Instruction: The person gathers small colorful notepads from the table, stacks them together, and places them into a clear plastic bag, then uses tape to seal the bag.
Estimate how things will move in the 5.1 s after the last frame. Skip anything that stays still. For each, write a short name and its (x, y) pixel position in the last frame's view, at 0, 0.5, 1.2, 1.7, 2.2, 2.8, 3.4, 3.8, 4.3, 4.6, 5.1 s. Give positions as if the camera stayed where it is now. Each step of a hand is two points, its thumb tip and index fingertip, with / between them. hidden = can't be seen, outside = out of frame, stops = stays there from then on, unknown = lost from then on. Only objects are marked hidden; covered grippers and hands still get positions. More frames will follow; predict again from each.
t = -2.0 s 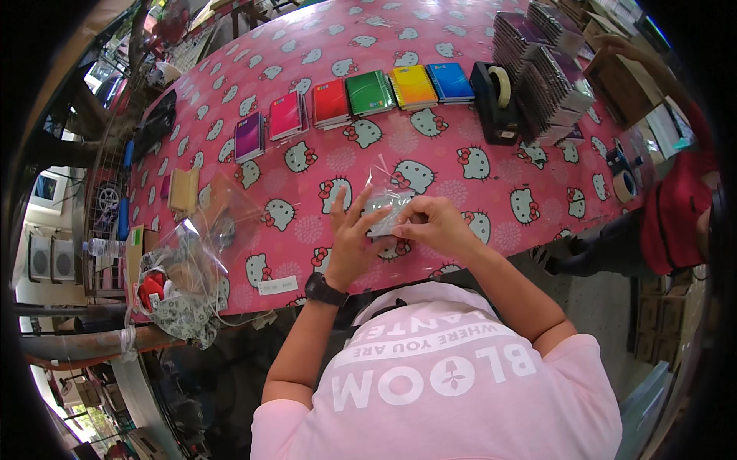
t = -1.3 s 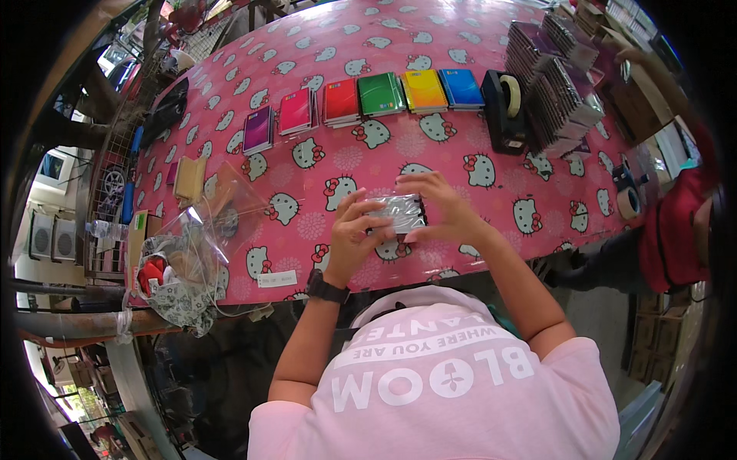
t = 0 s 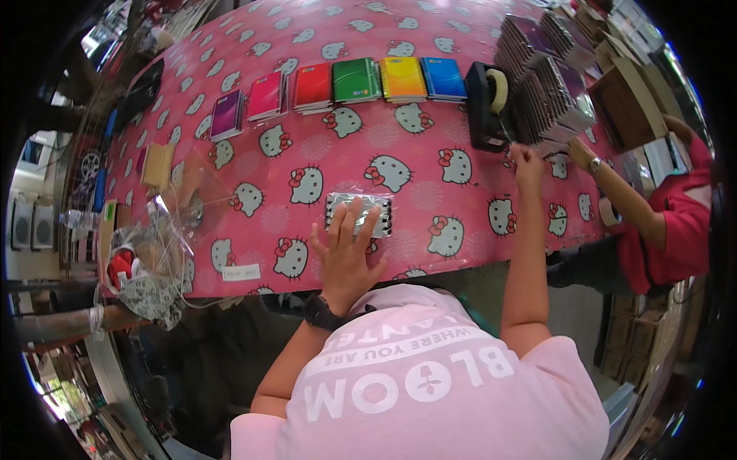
plastic-wrapped notepad bundle: (358, 215) (359, 216) (382, 184) (392, 204) (378, 196) (378, 196) (378, 196) (376, 187) (381, 184) (377, 185) (373, 187)
strip of clear tape: (508, 137) (359, 205) hidden hidden hidden hidden hidden hidden hidden hidden hidden
strip of clear tape: hidden hidden hidden hidden hidden hidden hidden hidden hidden (505, 113) (498, 126)
left hand: (383, 256)/(378, 210) (383, 255)/(378, 207) (374, 225)/(325, 148) (364, 207)/(326, 146) (363, 209)/(350, 163) (344, 189)/(341, 163) (305, 170)/(306, 153) (321, 224)/(355, 198) (335, 219)/(381, 194) (335, 219)/(378, 190) (343, 227)/(382, 190)
right hand: (508, 145)/(507, 148) (360, 204)/(374, 186) (421, 227)/(414, 209) (393, 190)/(393, 162) (428, 207)/(422, 163) (411, 199)/(414, 153) (440, 193)/(421, 182) (427, 213)/(385, 205) (499, 129)/(497, 118) (508, 118)/(509, 120) (490, 134)/(490, 142)

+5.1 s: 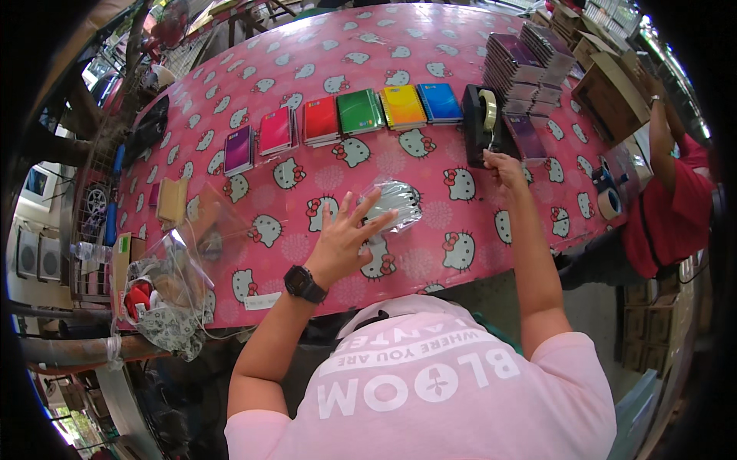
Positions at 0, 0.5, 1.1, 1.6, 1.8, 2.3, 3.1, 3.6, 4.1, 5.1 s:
plastic-wrapped notepad bundle: (390, 208) (394, 207) (385, 212) (393, 218) (396, 216) (399, 209) (392, 214) (394, 211) (384, 216) (536, 173)
strip of clear tape: (491, 141) (484, 167) (435, 179) (380, 193) (375, 195) hidden hidden hidden hidden hidden
strip of clear tape: hidden hidden hidden hidden hidden hidden hidden (495, 130) (384, 194) hidden
left hand: (360, 252)/(394, 213) (363, 254)/(393, 215) (371, 253)/(383, 208) (361, 187)/(351, 167) (375, 213)/(370, 191) (383, 226)/(383, 207) (402, 249)/(391, 209) (410, 251)/(397, 206) (403, 254)/(399, 207) (474, 213)/(453, 178)
right hand: (484, 150)/(485, 158) (477, 165)/(478, 169) (424, 200)/(436, 179) (384, 197)/(384, 189) (385, 191)/(384, 188) (395, 228)/(390, 204) (393, 191)/(393, 182) (500, 140)/(501, 140) (392, 191)/(398, 185) (533, 176)/(542, 166)

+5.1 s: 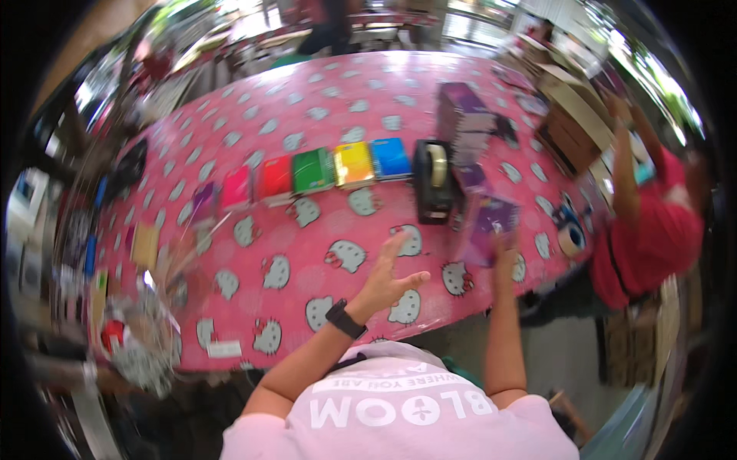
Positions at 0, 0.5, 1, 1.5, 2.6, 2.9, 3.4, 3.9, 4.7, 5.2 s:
clear plastic wrapper: hidden hidden (180, 281) (289, 260) (330, 283) (324, 290) (311, 293) (318, 288) stops
purple spiral notepad: (204, 204) (204, 204) (204, 204) (204, 204) (204, 204) (204, 204) (204, 204) (198, 199) (312, 287) (314, 285)
pink spiral notepad: (236, 189) (236, 189) (236, 189) (236, 189) (236, 189) (236, 189) (236, 189) (236, 189) (252, 177) (247, 180)
left hand: (422, 271)/(404, 237) (234, 317)/(229, 309) (198, 351)/(194, 346) (283, 282)/(269, 271) (322, 255)/(321, 240) (316, 289)/(306, 265) (320, 292)/(313, 275) (245, 268)/(217, 251) (304, 285)/(304, 286) (301, 282)/(303, 281)
right hand: (490, 230)/(501, 218) (360, 192)/(351, 180) (177, 293)/(173, 290) (347, 261)/(342, 264) (348, 283)/(342, 274) (374, 296)/(375, 290) (228, 226)/(222, 219) (211, 202)/(203, 198) (237, 206)/(233, 201) (253, 167)/(247, 166)

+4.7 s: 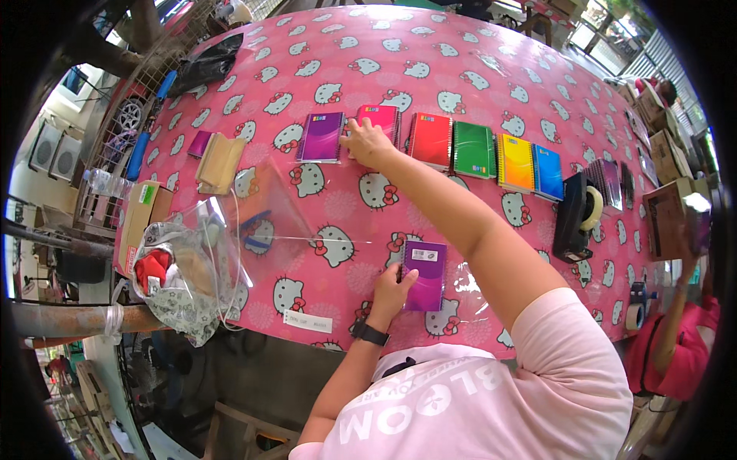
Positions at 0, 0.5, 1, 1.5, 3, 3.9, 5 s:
purple spiral notepad: (423, 276) (423, 272) (421, 282) (402, 257) (404, 254) (403, 250) (402, 247)
pink spiral notepad: (379, 123) (386, 129) (442, 235) (427, 281) (429, 272) (427, 269) hidden
pink spiral notepad: hidden (375, 140) (360, 218) (358, 217) (374, 129) stops
red spiral notepad: (431, 139) (431, 139) (431, 139) (431, 139) (427, 135) (430, 134) (427, 267)
green spiral notepad: (473, 149) (473, 149) (473, 149) (473, 149) (473, 149) (473, 149) (427, 199)
left hand: (416, 272)/(411, 270) (410, 266)/(410, 262) (404, 259)/(406, 267) (422, 274)/(409, 264) (418, 271)/(413, 263) (413, 266)/(410, 261) (419, 270)/(410, 258)
right hand: (351, 151)/(344, 143) (400, 118)/(392, 114) (456, 211)/(449, 205) (372, 216)/(388, 183) (410, 163)/(411, 147) (414, 147)/(405, 136) (442, 193)/(439, 181)

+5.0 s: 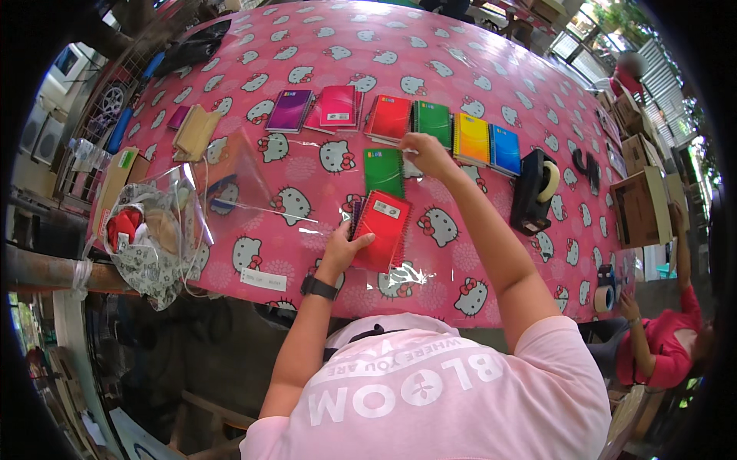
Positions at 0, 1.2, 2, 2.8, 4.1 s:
green spiral notepad: (383, 171) (409, 127) (380, 227) (368, 239) (396, 243)
yellow spiral notepad: (471, 138) (471, 138) (471, 138) (471, 139) (368, 240)
left hand: (372, 235)/(365, 225) (369, 229)/(366, 222) (385, 259)/(370, 216) (353, 225)/(353, 224) (362, 232)/(355, 223)
right hand: (397, 165)/(395, 154) (422, 145)/(420, 132) (387, 257)/(390, 218) (487, 142)/(489, 140) (514, 132)/(517, 130)

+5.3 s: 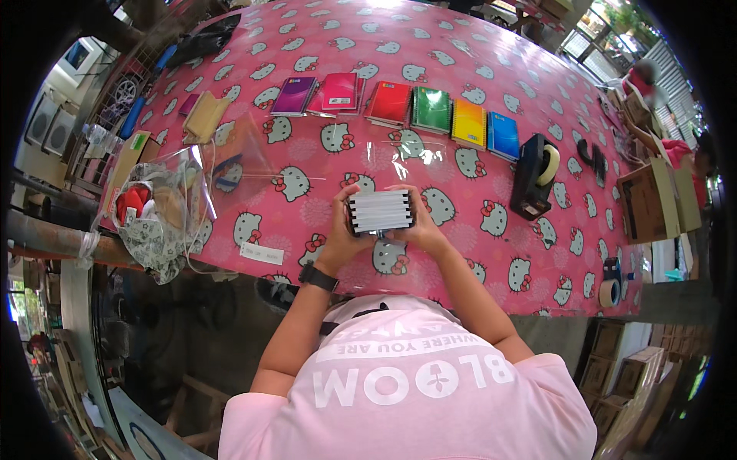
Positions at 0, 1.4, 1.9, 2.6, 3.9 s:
blue spiral notepad: (379, 194) (377, 192) (377, 192) (383, 192) (396, 195)
left hand: (379, 236)/(358, 188) (366, 195)/(351, 181) (383, 203)/(349, 181) (364, 204)/(355, 192) (377, 191)/(369, 183)
right hand: (386, 234)/(390, 192) (425, 208)/(427, 194) (392, 202)/(397, 191) (396, 196)/(407, 178) (394, 198)/(425, 180)

